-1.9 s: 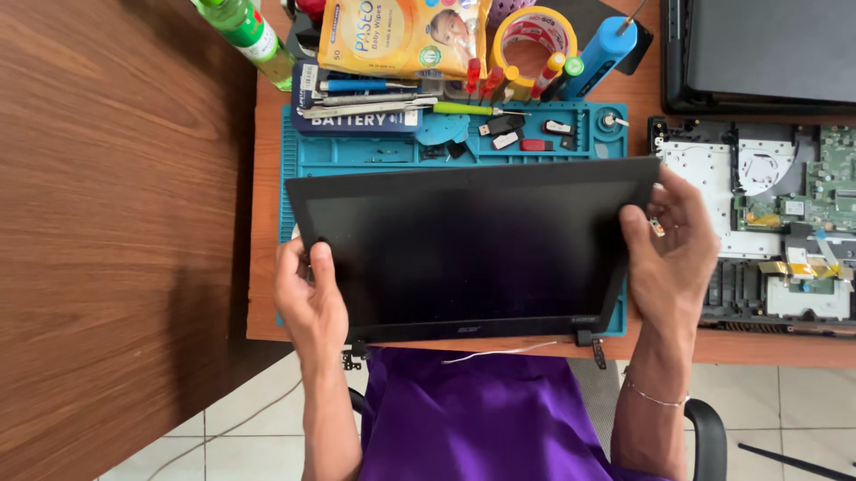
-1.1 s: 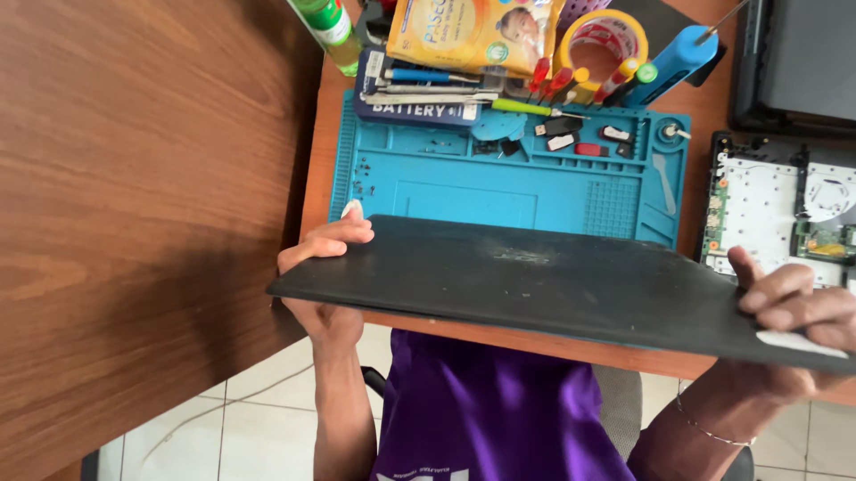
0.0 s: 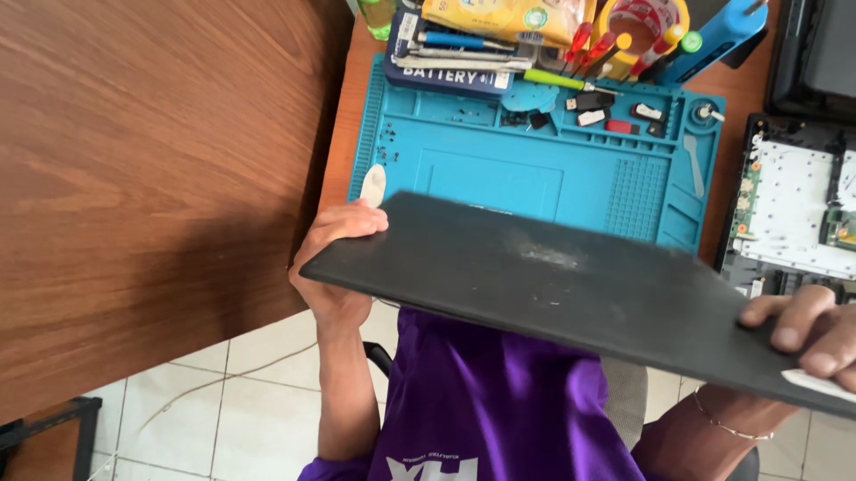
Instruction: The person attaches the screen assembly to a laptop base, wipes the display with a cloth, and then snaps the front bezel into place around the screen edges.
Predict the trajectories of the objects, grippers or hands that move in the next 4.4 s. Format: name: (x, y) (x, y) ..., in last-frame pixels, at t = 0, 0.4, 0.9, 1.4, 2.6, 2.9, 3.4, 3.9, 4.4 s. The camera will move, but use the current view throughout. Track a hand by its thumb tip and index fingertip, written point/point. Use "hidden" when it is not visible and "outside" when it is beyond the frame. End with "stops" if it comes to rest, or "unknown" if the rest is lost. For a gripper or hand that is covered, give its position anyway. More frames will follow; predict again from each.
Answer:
black Acer laptop screen assembly: (555, 283) (572, 265) (599, 234) (610, 237) (622, 232) (624, 228) (621, 227) (579, 212) (583, 212)
left hand: (385, 234)/(368, 226) (381, 226)/(383, 212) (536, 211)/(500, 184) (595, 215)/(507, 176) (633, 205)/(562, 175) (638, 200)/(583, 154) (654, 189)/(646, 179) (794, 213)/(835, 192) (843, 219)/outside
right hand: (837, 385)/(834, 388) outside/(852, 308) outside (839, 269)/(854, 265) (829, 271)/outside (829, 267)/(855, 267) (833, 278)/outside (828, 267)/(850, 259) (833, 261)/(848, 267)

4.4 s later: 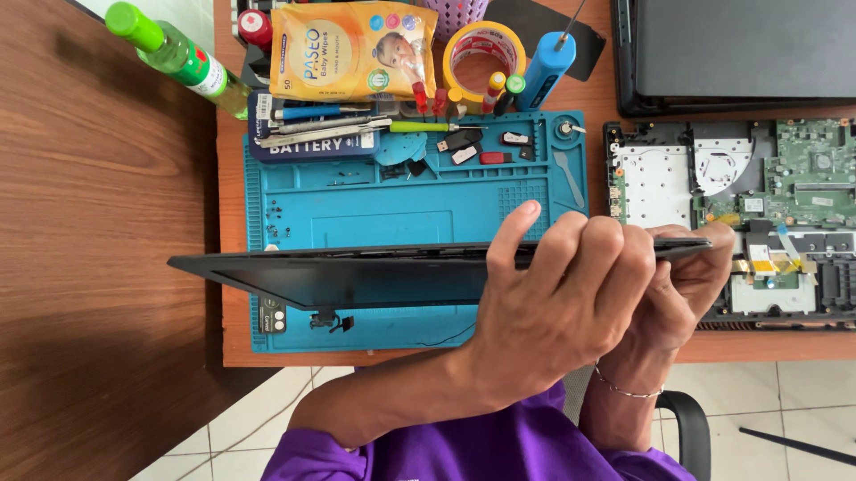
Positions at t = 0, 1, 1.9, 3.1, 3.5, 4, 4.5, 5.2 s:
black Acer laptop screen assembly: (435, 275) (420, 223) (411, 228) (419, 238) (422, 241) (421, 240) (417, 236) (409, 238)
left hand: (617, 254)/(622, 237) (590, 170)/(596, 125) (534, 176)/(532, 135) (298, 210)/(275, 192) (293, 221)/(280, 205) (296, 220)/(280, 205) (308, 215)/(280, 198) (528, 208)/(524, 143)
right hand: (661, 259)/(681, 256) (616, 171)/(601, 160) (543, 174)/(548, 141) (533, 180)/(557, 159) (540, 173)/(561, 158) (539, 168)/(560, 154) (545, 156)/(557, 156) (563, 154)/(548, 148)

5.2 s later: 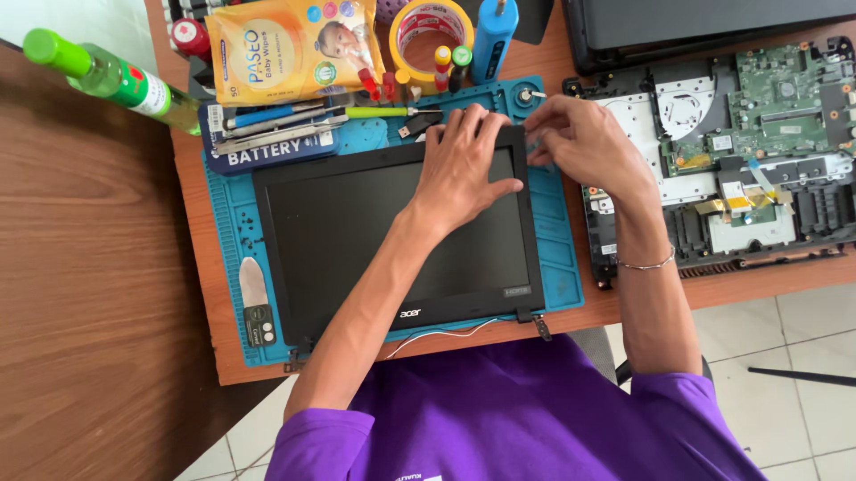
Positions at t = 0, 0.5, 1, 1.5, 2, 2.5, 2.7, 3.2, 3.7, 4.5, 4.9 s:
left hand: (517, 191)/(505, 124) (520, 177)/(519, 120) (507, 199)/(544, 139) (504, 195)/(533, 148) (508, 193)/(530, 151) (512, 194)/(534, 161) (513, 192)/(547, 149) (515, 186)/(541, 160) (514, 186)/(545, 172) (510, 231)/(536, 194) (508, 234)/(544, 197)
right hand: (547, 130)/(531, 125) (522, 212)/(542, 186) (524, 204)/(544, 186) (525, 206)/(547, 185) (526, 206)/(546, 182) (527, 205)/(547, 181) (526, 205)/(546, 183) (527, 207)/(546, 187) (525, 206)/(548, 194) (526, 262)/(553, 235) (524, 262)/(550, 244)

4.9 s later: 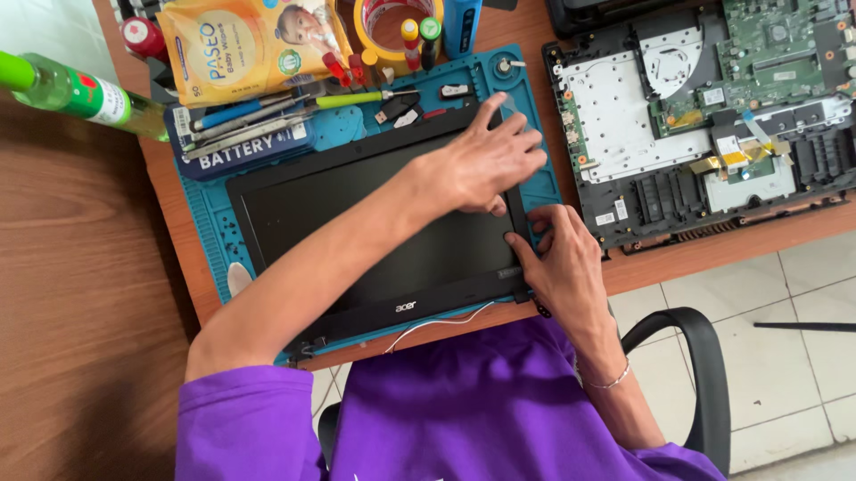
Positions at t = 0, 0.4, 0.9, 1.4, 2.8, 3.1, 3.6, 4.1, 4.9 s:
left hand: (492, 212)/(525, 172) (492, 205)/(530, 181) (496, 261)/(536, 209) (493, 258)/(532, 224) (509, 254)/(532, 240) (523, 256)/(536, 242) (520, 251)/(535, 242) (517, 250)/(538, 241) (510, 260)/(549, 231)
right hand: (509, 239)/(534, 218) (513, 239)/(538, 229) (532, 276)/(546, 256) (533, 282)/(542, 261) (530, 286)/(547, 267) (529, 284)/(548, 269) (531, 284)/(549, 269) (535, 282)/(552, 269) (523, 274)/(540, 264)

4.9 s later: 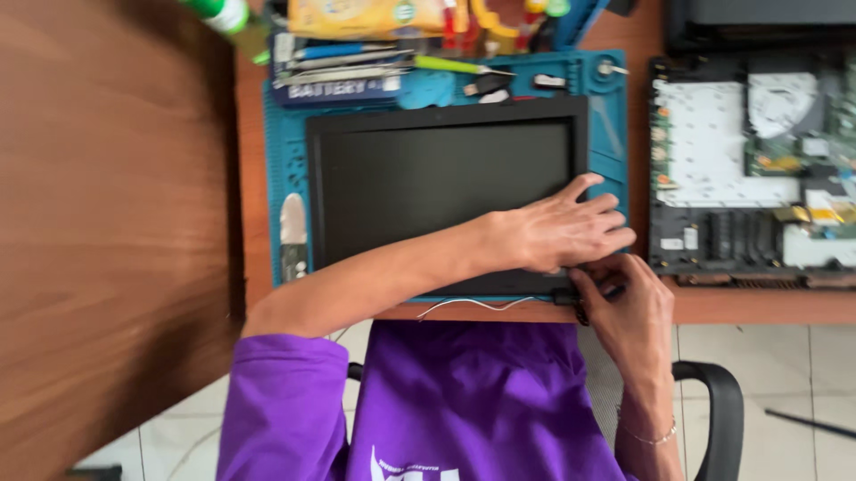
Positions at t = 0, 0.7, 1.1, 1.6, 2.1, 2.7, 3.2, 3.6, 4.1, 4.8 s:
metal pry blade with black handle: (293, 239) (283, 242) (289, 242) (253, 206) stops
left hand: (561, 258)/(612, 239) (287, 244)/(265, 234) (294, 251)/(278, 251) (236, 201)/(234, 201) (326, 187)/(308, 165) (366, 138)/(362, 119) (361, 134)/(357, 119) (358, 140)/(353, 117) (332, 142)/(333, 120) (306, 140)/(301, 118)
right hand: (575, 273)/(595, 268) (561, 231)/(591, 213) (569, 223)/(599, 215) (570, 219)/(598, 203) (575, 189)/(595, 191) (574, 170)/(597, 172) (433, 182)/(423, 132) (386, 143)/(390, 111) (382, 141)/(389, 109) (374, 147)/(379, 110)

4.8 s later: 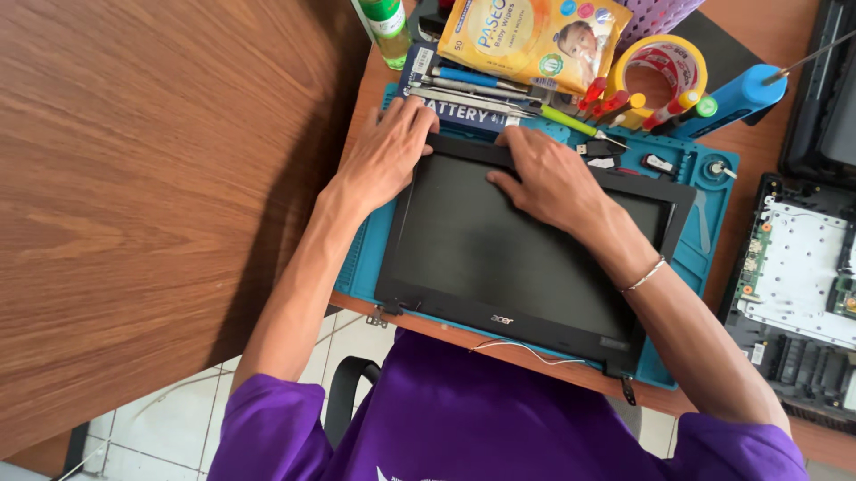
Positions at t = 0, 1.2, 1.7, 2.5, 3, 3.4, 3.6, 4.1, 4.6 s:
left hand: (422, 148)/(429, 128) (411, 261)/(386, 223) (409, 250)/(384, 233) (396, 256)/(377, 238) (386, 253)/(374, 246) (389, 260)/(373, 246) (393, 260)/(375, 249) (394, 259)/(378, 256) (392, 251)/(387, 254)
right hand: (489, 175)/(507, 144) (487, 167)/(506, 144) (486, 182)/(498, 141) (488, 189)/(503, 138) (439, 294)/(420, 263) (437, 294)/(418, 257) (437, 295)/(418, 256) (441, 327)/(427, 285) (443, 325)/(434, 290)

